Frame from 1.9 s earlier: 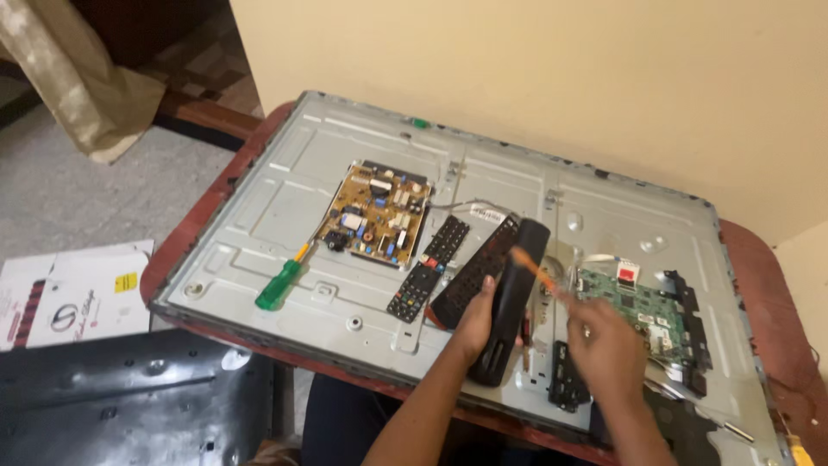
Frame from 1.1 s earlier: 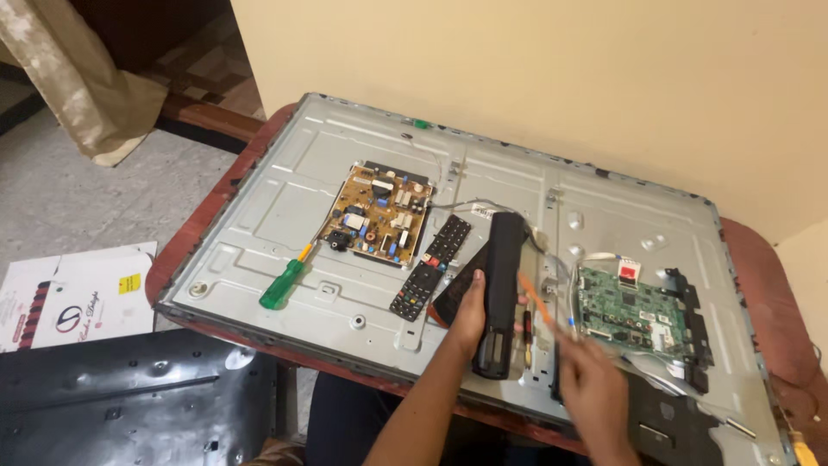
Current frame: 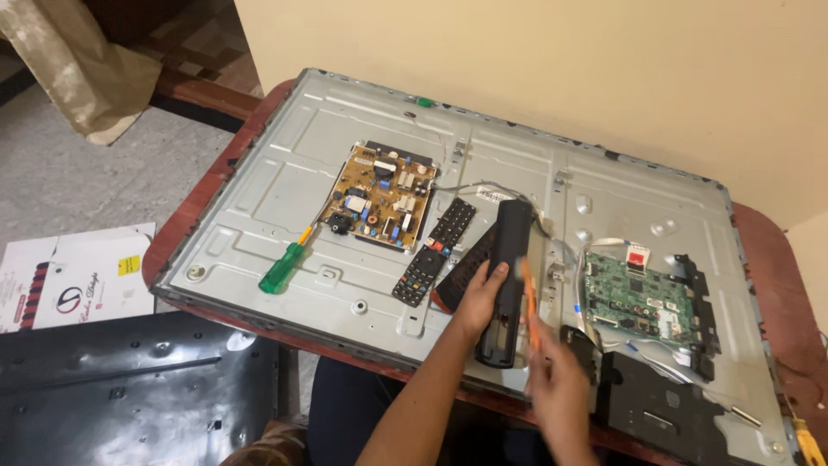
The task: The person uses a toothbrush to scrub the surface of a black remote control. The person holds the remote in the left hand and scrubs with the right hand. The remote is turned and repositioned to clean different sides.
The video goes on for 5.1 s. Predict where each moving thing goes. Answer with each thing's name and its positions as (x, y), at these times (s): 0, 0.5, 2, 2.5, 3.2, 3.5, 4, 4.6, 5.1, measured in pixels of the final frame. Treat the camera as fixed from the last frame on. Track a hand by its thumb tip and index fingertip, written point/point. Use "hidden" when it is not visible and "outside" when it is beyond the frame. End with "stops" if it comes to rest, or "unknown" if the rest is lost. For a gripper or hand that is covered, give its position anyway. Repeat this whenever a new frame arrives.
orange toothbrush: (532, 313) (518, 319) (557, 326) (541, 362) (579, 335) stops
black remote back shell: (506, 282) (507, 284) (510, 281) (507, 279) (541, 292) (550, 296) (528, 310) stops
black remote faceplate with button holes: (471, 264) (471, 264) (471, 264) (471, 264) (471, 264) (471, 264) (471, 264) (490, 239) (487, 241)
left hand: (505, 261)/(516, 261) (488, 260)/(512, 263) (494, 263)/(511, 260) (492, 263)/(508, 258) (540, 295)/(519, 266) (538, 296)/(514, 259) (501, 278)/(504, 232) (492, 278)/(480, 232) (484, 272)/(472, 235)
right hand: (529, 353)/(535, 320) (539, 365)/(527, 330) (590, 350)/(582, 330) (583, 379)/(571, 361) (607, 388)/(601, 346) (604, 388)/(603, 346) (608, 386)/(605, 344) stops

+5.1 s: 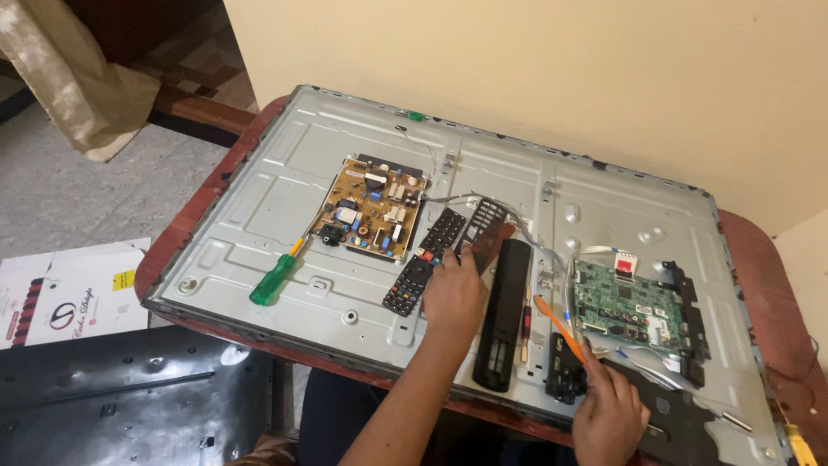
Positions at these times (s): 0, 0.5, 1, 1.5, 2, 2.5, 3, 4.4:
orange toothbrush: (567, 337) (568, 331) (510, 341) (506, 352) (518, 344) (521, 357) (500, 384) (496, 355)
black remote faceplate with button holes: (475, 249) (513, 278) (480, 269) (487, 271) stops
left hand: (473, 280)/(461, 243) (491, 283)/(524, 282) (451, 274)/(489, 273) (463, 275)/(495, 279) (470, 275)/(504, 286) (465, 277)/(496, 281) (464, 277)/(490, 277) (464, 276)/(507, 296)
right hand: (594, 386)/(589, 349) (593, 382)/(590, 346) (534, 396)/(523, 357) (527, 394)/(516, 357) (535, 386)/(525, 368) (551, 408)/(537, 379) (535, 433)/(512, 398) (520, 406)/(505, 362)

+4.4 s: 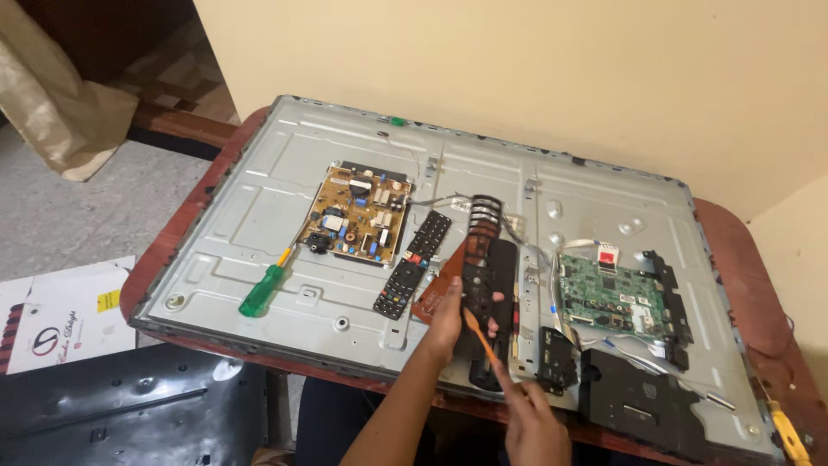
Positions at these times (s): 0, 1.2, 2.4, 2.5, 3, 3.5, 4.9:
orange toothbrush: (489, 352) (492, 357) (480, 352) (477, 341) (478, 347) (487, 357) (499, 327)
left hand: (454, 276)/(497, 294) (457, 280)/(490, 286) (458, 281)/(481, 280) (455, 279)/(487, 282) (453, 283)/(487, 287) (458, 281)/(481, 280) (466, 284)/(489, 288)
right hand: (515, 402)/(498, 358) (521, 411)/(503, 365) (492, 402)/(486, 364) (494, 388)/(484, 352) (492, 396)/(486, 358) (499, 406)/(492, 362) (515, 376)/(508, 331)

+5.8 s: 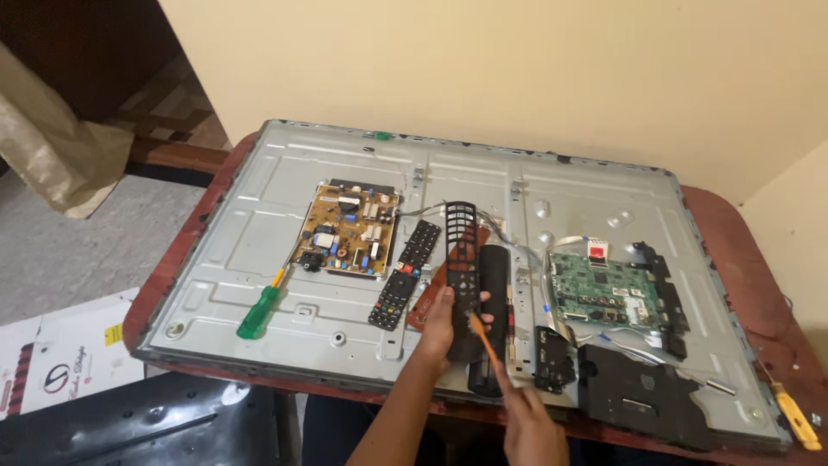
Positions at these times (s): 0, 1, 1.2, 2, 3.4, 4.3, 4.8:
orange toothbrush: (490, 352) (495, 320) (490, 360) (485, 323) (526, 290) stops
black remote faceplate with button holes: (463, 281) (464, 283) (465, 284) (471, 291) stops
left hand: (447, 288)/(468, 285) (450, 289)/(470, 285) (447, 293)/(464, 284) (448, 283)/(486, 302) (455, 290)/(477, 292) stops
right hand: (511, 399)/(499, 360) (515, 376)/(503, 326) (517, 410)/(500, 372) (509, 363)/(490, 325) (549, 304)/(540, 287) stops

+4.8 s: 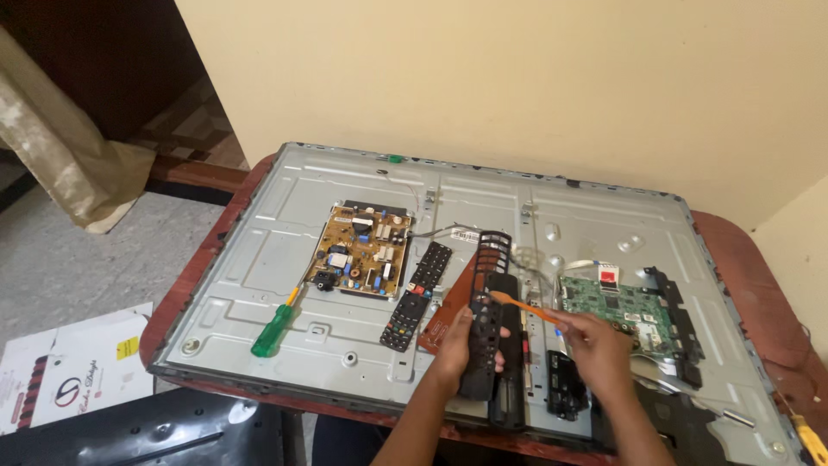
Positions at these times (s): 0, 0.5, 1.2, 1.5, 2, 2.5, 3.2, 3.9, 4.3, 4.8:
orange toothbrush: (534, 311) (545, 300) (533, 293) (546, 269) (559, 254) (542, 269) (528, 278) (517, 320) (525, 306) (512, 320)
left hand: (465, 309)/(486, 311) (465, 312)/(488, 309) (477, 314)/(500, 317) (478, 314)/(501, 318) (475, 314)/(499, 316) (469, 312)/(494, 312) (469, 313)/(493, 313) (464, 311)/(487, 313) (462, 313)/(488, 319) (462, 308)/(497, 326)
right hand: (557, 324)/(549, 307) (566, 317)/(557, 298) (556, 311)/(549, 294) (567, 285)/(557, 270) (581, 275)/(571, 262) (571, 289)/(557, 275) (562, 306)/(539, 285) (551, 347)/(534, 323) (550, 329)/(537, 310) (539, 344)/(529, 325)

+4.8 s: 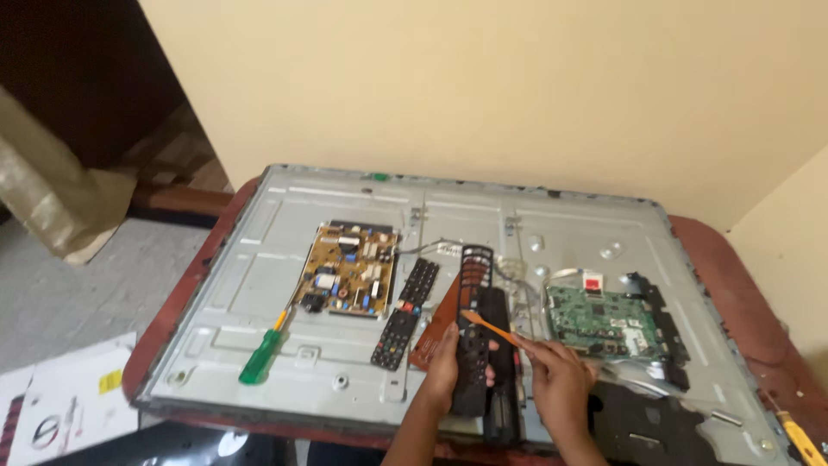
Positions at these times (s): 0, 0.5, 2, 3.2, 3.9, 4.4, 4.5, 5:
orange toothbrush: (502, 333) (510, 342) (510, 341) (510, 343) (505, 358) (510, 349) (503, 365) (501, 361)
right hand: (530, 355)/(519, 337) (543, 366)/(528, 345) (541, 364)/(527, 343) (539, 371)/(525, 348) (540, 387)/(521, 359) (540, 379)/(526, 356) (537, 393)/(519, 368) (538, 389)/(521, 364)

